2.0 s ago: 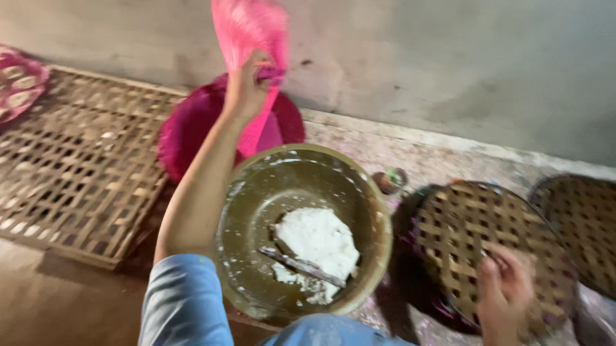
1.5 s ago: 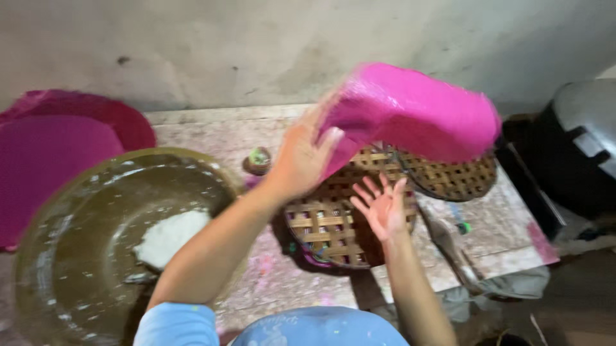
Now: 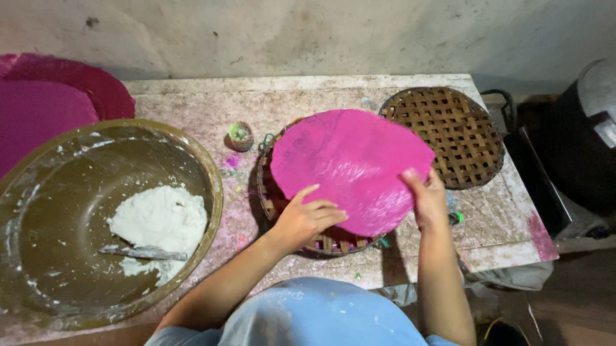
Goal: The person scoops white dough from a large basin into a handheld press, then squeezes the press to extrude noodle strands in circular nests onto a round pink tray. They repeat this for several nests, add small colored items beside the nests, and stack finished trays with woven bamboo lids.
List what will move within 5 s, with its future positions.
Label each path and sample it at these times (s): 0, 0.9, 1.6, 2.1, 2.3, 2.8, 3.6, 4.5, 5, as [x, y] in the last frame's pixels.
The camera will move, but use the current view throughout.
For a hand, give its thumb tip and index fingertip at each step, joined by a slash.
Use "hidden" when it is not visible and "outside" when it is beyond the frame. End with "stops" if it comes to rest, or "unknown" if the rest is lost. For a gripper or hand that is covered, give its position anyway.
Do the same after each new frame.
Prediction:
round pink mesh liner: [351, 171] [335, 181] [320, 174] stops
wooden noodle press: [452, 226] [447, 213] [163, 330] [76, 261] [70, 244] [33, 247] [27, 245] [96, 234] [56, 205]
flat dough spatula stick: [144, 253] [144, 253] [144, 253] [157, 250] [161, 250] [169, 248] [192, 247] [128, 233] [105, 236]
left hand: [327, 223]/[346, 215] [296, 240]/[313, 222] [188, 325]/[212, 294] [50, 295]/[87, 281] [108, 272]/[129, 253] [83, 268]/[64, 254] [77, 269]/[70, 260] [131, 246]/[120, 215] [78, 213]/[44, 194]
right hand: [415, 167]/[409, 156] [440, 241]/[464, 231] [231, 305]/[226, 267] [203, 192]/[173, 198] [138, 173]/[97, 161] [182, 252]/[181, 247] [210, 249]/[204, 245] [140, 234]/[130, 227] [134, 250]/[104, 225]

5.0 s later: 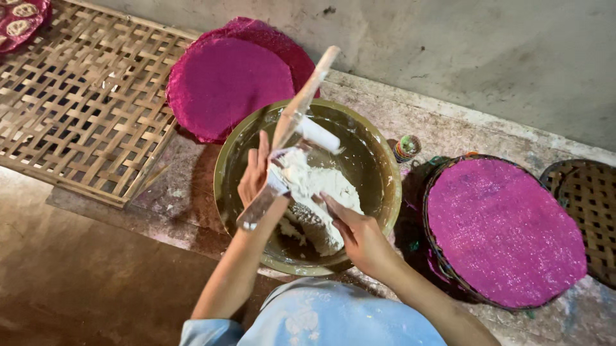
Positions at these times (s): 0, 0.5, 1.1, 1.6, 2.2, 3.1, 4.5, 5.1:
wooden noodle press: [284, 159] [286, 157] [281, 185] [289, 184] [282, 160] [308, 191] [288, 165] [323, 182]
flat dough spatula stick: [316, 200] [325, 201] [354, 195] [347, 198] [313, 197] [390, 199] [313, 182] [355, 224]
left hand: [285, 169]/[268, 144] [288, 176]/[264, 134] [294, 205]/[298, 177] [297, 201]/[297, 158] [289, 179]/[273, 142] [315, 217]/[317, 180] [292, 189]/[283, 155] [308, 223]/[327, 204]
right hand: [335, 222]/[325, 192] [351, 226]/[339, 202] [389, 210]/[374, 201] [387, 217]/[369, 197] [330, 220]/[320, 190] [334, 216]/[333, 212] [331, 204]/[325, 181] [373, 182]/[366, 141]

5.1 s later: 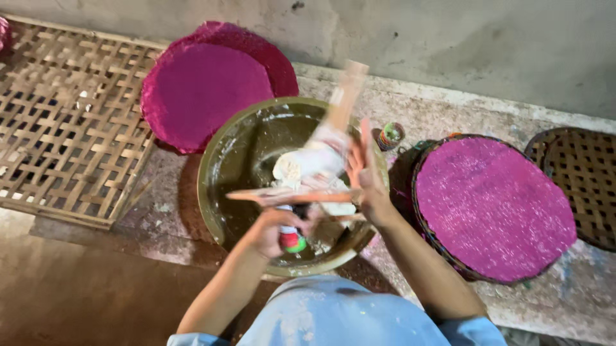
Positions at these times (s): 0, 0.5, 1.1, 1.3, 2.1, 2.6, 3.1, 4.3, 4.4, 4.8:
wooden noodle press: [308, 181] [403, 261] [544, 231] [555, 240] [500, 203] [500, 197] [487, 195] [467, 164] [462, 170] [474, 160]
left hand: [298, 224]/[316, 203] [401, 280]/[399, 254] [538, 265]/[554, 209] [488, 186]/[531, 145] [430, 153]/[443, 154] [436, 145]/[454, 142] [441, 195]/[437, 183] [393, 119]/[411, 127] [389, 123]/[407, 132] [416, 111]/[446, 118]
right hand: [356, 176]/[346, 135] [449, 275]/[474, 269] outside/[552, 269] [611, 268]/[547, 286] [550, 225]/[538, 258] [547, 217]/[536, 245] [537, 219]/[521, 238] [503, 178]/[496, 198] [501, 181]/[494, 207] [509, 172]/[499, 191]

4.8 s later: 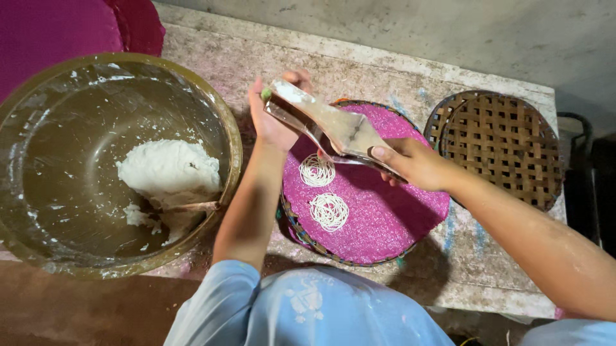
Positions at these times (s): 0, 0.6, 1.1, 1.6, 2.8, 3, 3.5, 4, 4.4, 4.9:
wooden noodle press: [339, 135] [352, 123] [359, 124] [354, 107] [399, 86] [379, 122] [388, 110] [399, 105] [402, 101] [433, 91]
left hand: [261, 75]/[298, 84] [306, 146]/[297, 121] [280, 54]/[306, 66] [278, 43]/[299, 60] [326, 116]/[332, 86] [322, 51]/[353, 45] [327, 34]/[347, 58] [337, 36]/[356, 55] [381, 61]/[399, 94] [366, 119]/[374, 83]
right hand: [377, 148]/[377, 166] [383, 143]/[377, 153] [399, 133]/[394, 164] [389, 118]/[394, 140] [426, 110]/[417, 127] [420, 134]/[413, 162] [418, 122]/[415, 142] [428, 118]/[429, 139] [435, 119]/[429, 131] [448, 130]/[441, 130]

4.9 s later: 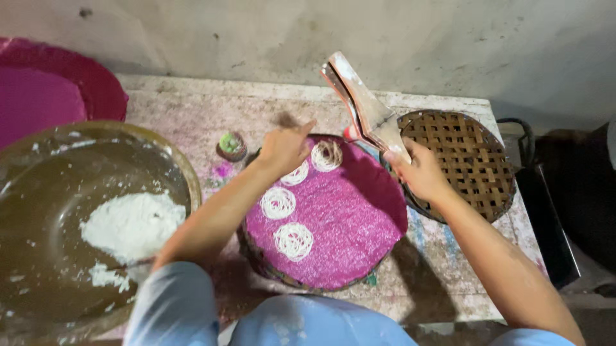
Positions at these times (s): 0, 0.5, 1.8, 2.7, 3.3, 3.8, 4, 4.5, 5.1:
wooden noodle press: [368, 117] [169, 330] [40, 226] outside outside [72, 244] [80, 246] [35, 200] [70, 208]
flat dough spatula stick: [133, 263] [133, 263] [133, 263] [186, 229] [183, 263] [114, 231] [128, 237] [91, 255] [146, 226]
left hand: [316, 149]/[317, 117] outside/[199, 334] [66, 250]/[45, 229] [26, 246]/outside [30, 246]/outside [85, 263]/[62, 219] [94, 265]/[89, 230] [60, 213]/[32, 184] [72, 226]/[35, 182]
right hand: [387, 149]/[384, 150] [217, 344]/[234, 288] [74, 244]/[71, 228] [159, 251]/[161, 249] [180, 275]/[184, 273] [114, 241]/[129, 238] [76, 272]/[73, 262] [91, 269]/[63, 247] [114, 235]/[128, 232]

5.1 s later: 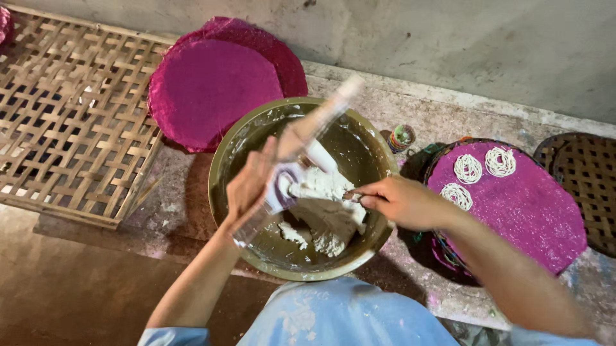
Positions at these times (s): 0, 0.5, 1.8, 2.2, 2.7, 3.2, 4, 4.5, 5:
round pink mesh liner: [505, 204] [505, 204] [505, 204] [505, 204] [505, 204] [505, 204] [477, 208] [513, 206] [513, 206]
wooden noodle press: [289, 168] [275, 184] [274, 151] [257, 131] [390, 217] [493, 275] outside [546, 225] [518, 216]
flat dough spatula stick: [354, 195] [350, 189] [315, 195] [319, 203] [313, 200] stops
round woven bamboo tray with green ties: [501, 208] [501, 208] [501, 208] [501, 208] [501, 208] [501, 208] [473, 208] [511, 208] [511, 208]
left hand: [285, 183]/[272, 142] [292, 202]/[289, 169] [289, 173]/[273, 134] [275, 143]/[255, 118] [366, 256]/[371, 219] [495, 307]/[506, 274] [408, 219]/[406, 200] [464, 183]/[452, 157] [453, 156]/[469, 163]
right hand: [354, 197]/[354, 197] [386, 198]/[371, 192] [342, 212]/[332, 192] [339, 221]/[328, 199] [465, 209]/[455, 143] [518, 307]/[539, 243] outside/[587, 242] outside/[545, 259] [571, 243]/[548, 276]

